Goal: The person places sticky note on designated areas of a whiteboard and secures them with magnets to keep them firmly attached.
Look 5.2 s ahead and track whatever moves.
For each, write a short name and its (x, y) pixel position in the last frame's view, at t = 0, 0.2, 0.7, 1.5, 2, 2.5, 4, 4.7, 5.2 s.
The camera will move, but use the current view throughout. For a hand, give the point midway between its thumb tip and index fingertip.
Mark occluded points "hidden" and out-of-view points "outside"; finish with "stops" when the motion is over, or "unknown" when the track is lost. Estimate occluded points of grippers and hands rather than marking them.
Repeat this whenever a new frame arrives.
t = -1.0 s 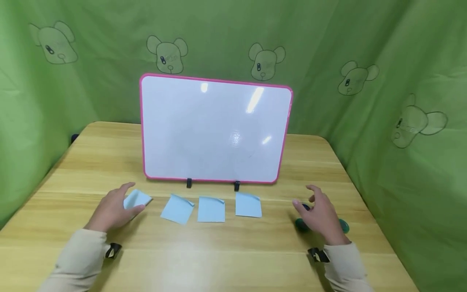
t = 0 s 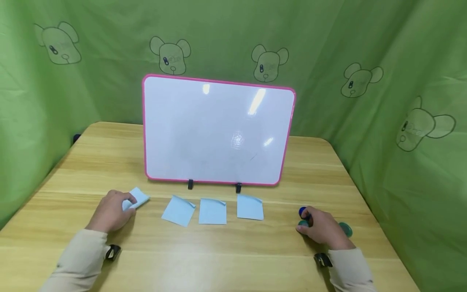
light blue sticky note: (136, 199) (136, 199) (139, 195) (138, 181) (136, 175) (125, 183) (118, 160) (130, 151) (131, 145)
round green magnet: (304, 224) (304, 223) (309, 220) (294, 208) (297, 193) (302, 182) (292, 169) (287, 161) (282, 154)
left hand: (149, 206) (148, 206) (147, 205) (138, 189) (141, 186) (133, 181) (125, 162) (133, 156) (136, 146)
right hand: (309, 222) (310, 223) (311, 220) (306, 203) (308, 189) (308, 181) (306, 167) (301, 159) (296, 152)

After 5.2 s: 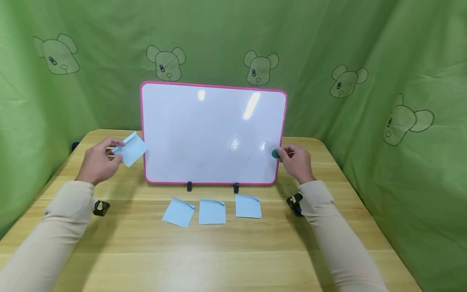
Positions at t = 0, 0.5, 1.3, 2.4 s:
light blue sticky note: (131, 149) (134, 144) (147, 133) (163, 125)
round green magnet: (277, 153) (274, 147) (265, 138) (240, 124)
left hand: (135, 150) (134, 144) (150, 130) (167, 123)
right hand: (289, 151) (288, 145) (278, 136) (254, 123)

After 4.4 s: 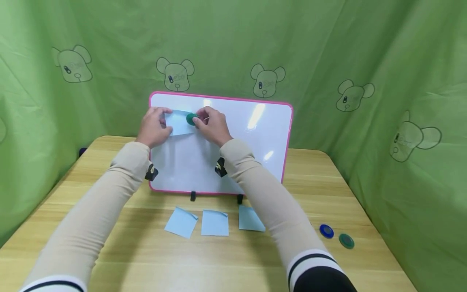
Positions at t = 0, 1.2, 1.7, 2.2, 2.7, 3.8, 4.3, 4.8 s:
left hand: (183, 121) (185, 119) (186, 120) (186, 121) (185, 129) (180, 185) (182, 208) (187, 214)
right hand: (208, 118) (203, 112) (204, 114) (210, 119) (217, 133) (254, 181) (283, 201) (291, 205)

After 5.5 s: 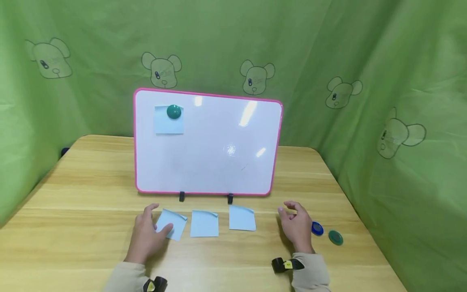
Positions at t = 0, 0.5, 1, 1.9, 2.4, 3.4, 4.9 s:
round blue magnet: (296, 224) (296, 224) (296, 224) (291, 219) (290, 216) (287, 209) (276, 211)
left hand: (177, 213) (176, 217) (176, 218) (176, 219) (175, 220) (174, 220) (176, 228)
right hand: (293, 204) (291, 206) (296, 207) (295, 214) (296, 218) (298, 209) (285, 206)

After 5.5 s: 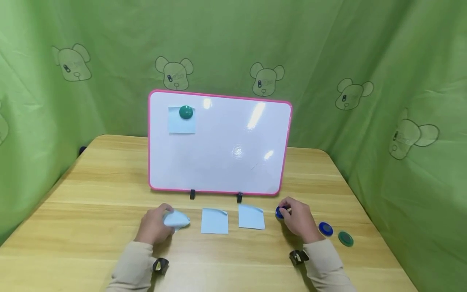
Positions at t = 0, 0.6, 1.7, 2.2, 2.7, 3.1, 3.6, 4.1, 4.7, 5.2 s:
light blue sticky note: (177, 219) (180, 215) (180, 216) (178, 202) (180, 196) (183, 192) (187, 183) (193, 175) (200, 166) (202, 159)
round blue magnet: (282, 213) (283, 209) (285, 204) (286, 198) (286, 193) (283, 186) (279, 179) (278, 171) (268, 164) (261, 156)
left hand: (184, 220) (189, 211) (185, 214) (185, 197) (187, 190) (190, 187) (194, 179) (199, 172) (206, 164) (208, 158)
right hand: (291, 207) (291, 204) (295, 200) (294, 197) (293, 193) (294, 185) (292, 179) (290, 171) (281, 165) (275, 158)

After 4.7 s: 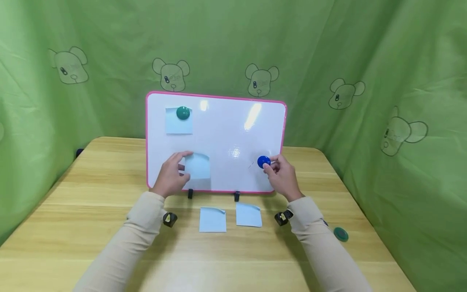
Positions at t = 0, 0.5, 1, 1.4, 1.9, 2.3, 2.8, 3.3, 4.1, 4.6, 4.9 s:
light blue sticky note: (198, 165) (200, 159) (204, 152) (206, 148) (209, 141) (210, 137) (214, 130) (215, 126) stops
round blue magnet: (264, 162) (257, 155) (249, 149) (243, 145) (237, 141) (233, 138) (229, 134) (226, 128) (223, 118) (221, 114) (221, 113)
left hand: (203, 164) (205, 157) (209, 151) (212, 146) (214, 140) (215, 135) (219, 128) (220, 125) stops
right hand: (277, 163) (271, 156) (263, 151) (258, 147) (252, 142) (248, 140) (245, 136) (242, 130) (238, 120) (237, 116) (237, 115)

